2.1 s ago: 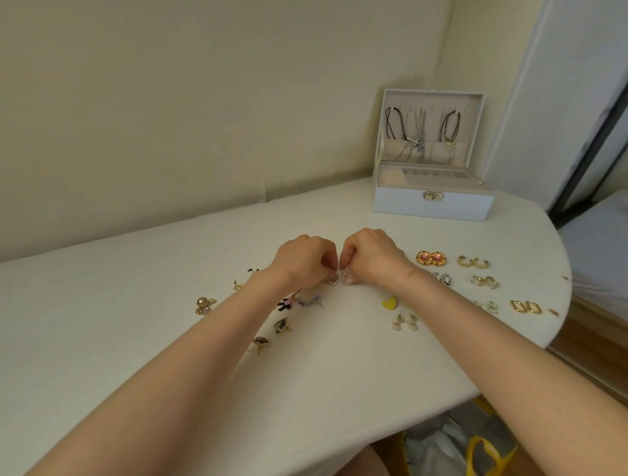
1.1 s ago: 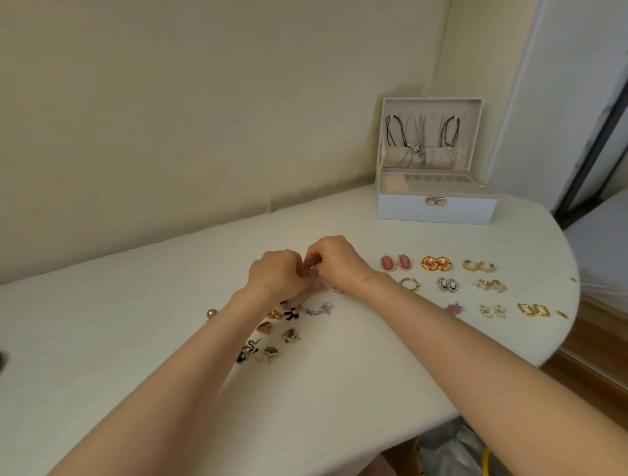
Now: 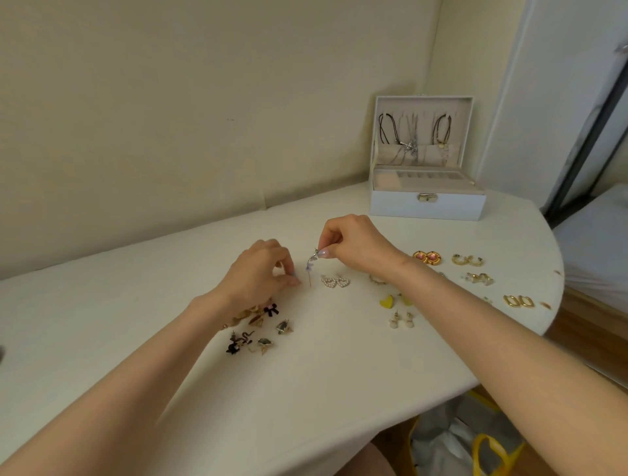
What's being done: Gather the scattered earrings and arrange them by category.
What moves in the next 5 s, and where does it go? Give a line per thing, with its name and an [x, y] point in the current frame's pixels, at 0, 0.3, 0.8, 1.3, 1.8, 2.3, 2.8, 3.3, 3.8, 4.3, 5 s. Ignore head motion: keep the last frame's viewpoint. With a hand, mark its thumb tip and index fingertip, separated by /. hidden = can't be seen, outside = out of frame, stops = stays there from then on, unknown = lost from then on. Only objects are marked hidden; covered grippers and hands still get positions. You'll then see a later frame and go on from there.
blue flower dangle earring: [311, 264] [309, 275] [310, 299] [314, 297] [313, 289] [309, 294] stops
blue flower dangle earring: [288, 294] [281, 290] [291, 286] [300, 298] [300, 289] [296, 296] stops
black flower chain earring: [253, 277] [253, 277] [253, 277] [253, 277] [253, 277] [253, 277] [253, 277] [255, 271] [274, 262] [293, 247] [298, 260]
pink and black bear earring: [248, 294] [248, 294] [248, 294] [248, 294] [248, 294] [248, 294] [248, 294] [249, 284] [250, 274] [275, 252] [252, 278]
left hand: [300, 279]/[291, 276] [284, 294]/[276, 288] [300, 273]/[292, 270] [305, 285]/[306, 281] [309, 279]/[302, 270] [258, 263]/[260, 259] [241, 289]/[242, 282] [257, 298]/[248, 288] [253, 274]/[243, 271] [281, 261]/[281, 253] [258, 288]/[251, 285]
right hand: [319, 253]/[319, 252] [318, 262]/[316, 261] [313, 282]/[311, 281] [319, 279]/[316, 279] [318, 271]/[312, 272] [277, 268]/[270, 270] [256, 272]/[249, 264] [261, 267]/[256, 268] [275, 257]/[274, 258] [293, 242]/[293, 241] [302, 256]/[301, 256]

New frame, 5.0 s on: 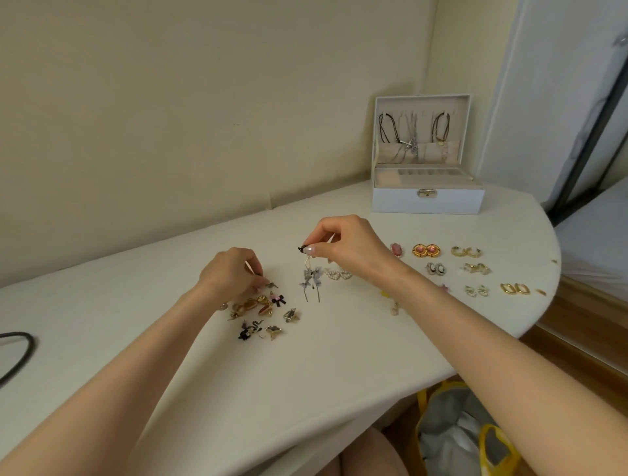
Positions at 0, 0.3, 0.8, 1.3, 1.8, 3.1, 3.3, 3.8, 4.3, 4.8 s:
black flower chain earring: [303, 252] [298, 256] [285, 262] [283, 264] [283, 265] [348, 312] [350, 307] [349, 288] [350, 286] hidden
black flower chain earring: [244, 335] [244, 335] [244, 335] [244, 335] [244, 335] [335, 320] [339, 317] [341, 294] [339, 287] hidden
silver snake earring: [254, 326] [254, 326] [254, 326] [254, 326] [241, 324] hidden hidden hidden hidden [243, 323]
left hand: [266, 281]/[260, 278] [247, 259]/[244, 253] [238, 301]/[225, 296] [248, 321]/[246, 314] [246, 313]/[239, 305] [337, 321]/[339, 315] [339, 316]/[341, 312] [335, 291]/[341, 286] [336, 283]/[340, 275] [301, 293]/[295, 291]
right hand: [307, 249]/[306, 249] [300, 253]/[300, 254] [286, 258]/[285, 258] [284, 260]/[282, 259] [286, 261]/[284, 261] [349, 305]/[348, 308] [352, 300]/[351, 304] [359, 280]/[347, 284] [350, 278]/[350, 278] [312, 289]/[312, 290]

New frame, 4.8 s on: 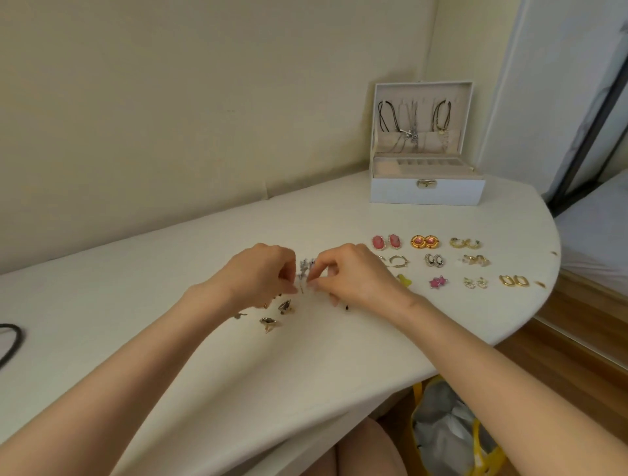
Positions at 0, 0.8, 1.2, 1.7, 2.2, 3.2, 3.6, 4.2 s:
pink and black bear earring: [248, 271] [248, 271] [248, 271] [248, 271] [248, 271] [248, 271] [250, 267] [274, 270]
pink and black bow earring: [272, 290] [272, 290] [272, 290] [272, 290] [272, 290] [272, 290] [271, 274] [298, 276]
chunky silver earring: [286, 307] [306, 305] [306, 306] [310, 304] [313, 295] stops
chunky silver earring: [269, 323] [279, 312] [280, 313] [293, 303] [302, 294] stops
left hand: [296, 285]/[290, 283] [293, 312]/[283, 301] [276, 309]/[287, 297] [291, 304]/[293, 297] [298, 290]/[303, 282] [223, 265]/[225, 268] [257, 272]/[249, 265] [269, 269]/[276, 267]
right hand: [308, 281]/[307, 282] [307, 296]/[292, 290] [302, 308]/[298, 300] [302, 307]/[302, 292] [304, 294]/[304, 280] [263, 279]/[260, 279] [268, 262]/[266, 263] [293, 263]/[292, 265]

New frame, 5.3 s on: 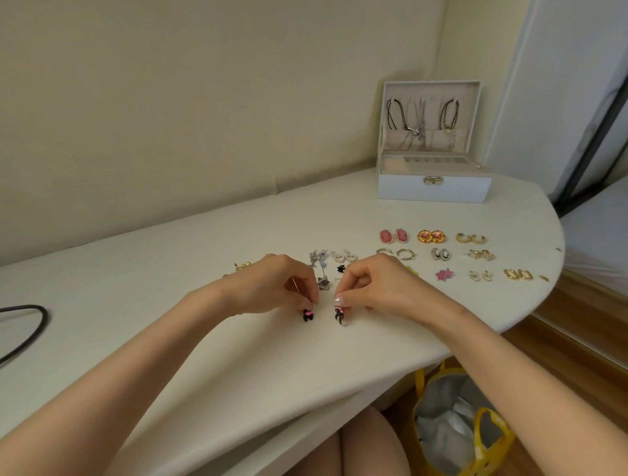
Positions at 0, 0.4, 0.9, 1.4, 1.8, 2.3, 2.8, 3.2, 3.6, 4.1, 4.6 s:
pink and black bow earring: [339, 314] [332, 317] [337, 322] [339, 311] [340, 309] [330, 320] [330, 309] stops
left hand: [310, 306]/[318, 304] [309, 312]/[314, 305] [310, 309]/[315, 304] [315, 305]/[315, 298] [315, 303]/[309, 297] [312, 297]/[311, 293] [314, 297]/[312, 292] [313, 291]/[310, 285] [262, 257]/[261, 258] [223, 244]/[229, 245] [252, 285]/[229, 281]
right hand: [334, 302]/[335, 304] [327, 304]/[334, 306] [327, 312]/[327, 310] [336, 296]/[337, 298] [336, 297]/[341, 298] [319, 310]/[326, 308] [329, 297]/[327, 299] [323, 291]/[320, 289] [290, 259]/[288, 260] [265, 253]/[262, 247] [263, 257]/[265, 257]

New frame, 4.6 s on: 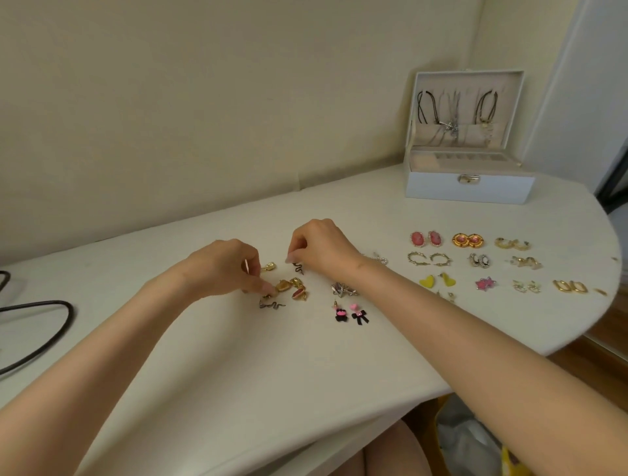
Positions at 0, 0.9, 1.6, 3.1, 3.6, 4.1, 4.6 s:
silver snake earring: [298, 268] [332, 252] [321, 267] [322, 261] hidden hidden hidden
silver snake earring: [272, 305] [312, 287] [291, 279] [314, 262] hidden hidden hidden
pink and gold drop earring: [269, 267] [269, 267] [269, 267] [269, 267] [269, 267] [268, 271] [281, 270]
left hand: [277, 288]/[254, 283] [313, 292]/[308, 285] [297, 275]/[301, 267] [301, 248]/[305, 243] [265, 253]/[269, 250] [260, 284]/[253, 275] [251, 266]/[253, 266]
right hand: [288, 258]/[290, 258] [327, 240]/[329, 238] [316, 258]/[317, 253] [321, 242]/[317, 242] [287, 251]/[280, 250] [268, 270]/[264, 266] [276, 263]/[273, 260]

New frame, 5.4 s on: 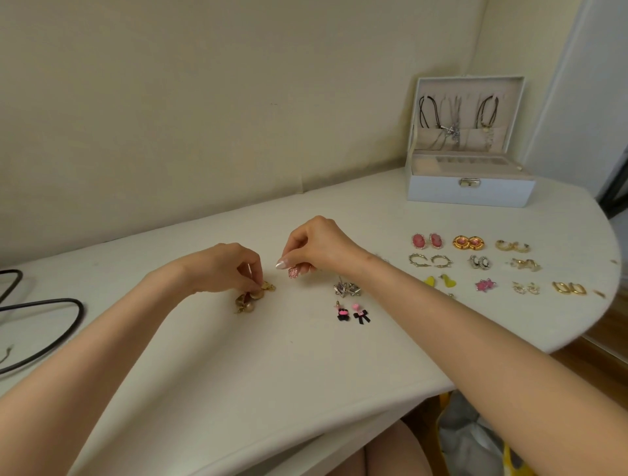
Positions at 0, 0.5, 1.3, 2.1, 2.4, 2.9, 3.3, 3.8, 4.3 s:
pink and gold drop earring: [292, 272] [291, 273] [317, 267] [320, 267] [320, 276] [325, 282] stops
pink and gold drop earring: [267, 288] [279, 286] [300, 284] hidden hidden [292, 293] [313, 283] stops
left hand: [260, 287]/[262, 286] [283, 293]/[270, 278] [299, 277]/[299, 279] [301, 281]/[283, 283] [309, 292]/[287, 290] [296, 290]/[290, 280] [318, 283]/[312, 272] [304, 269]/[310, 268] [258, 261]/[258, 257]
right hand: [278, 267]/[284, 265] [291, 266]/[288, 265] [319, 264]/[312, 261] [322, 263]/[316, 260] [322, 271]/[314, 267] [325, 276]/[318, 272] [327, 277]/[321, 272] [324, 268]/[320, 265] [286, 267]/[279, 266]

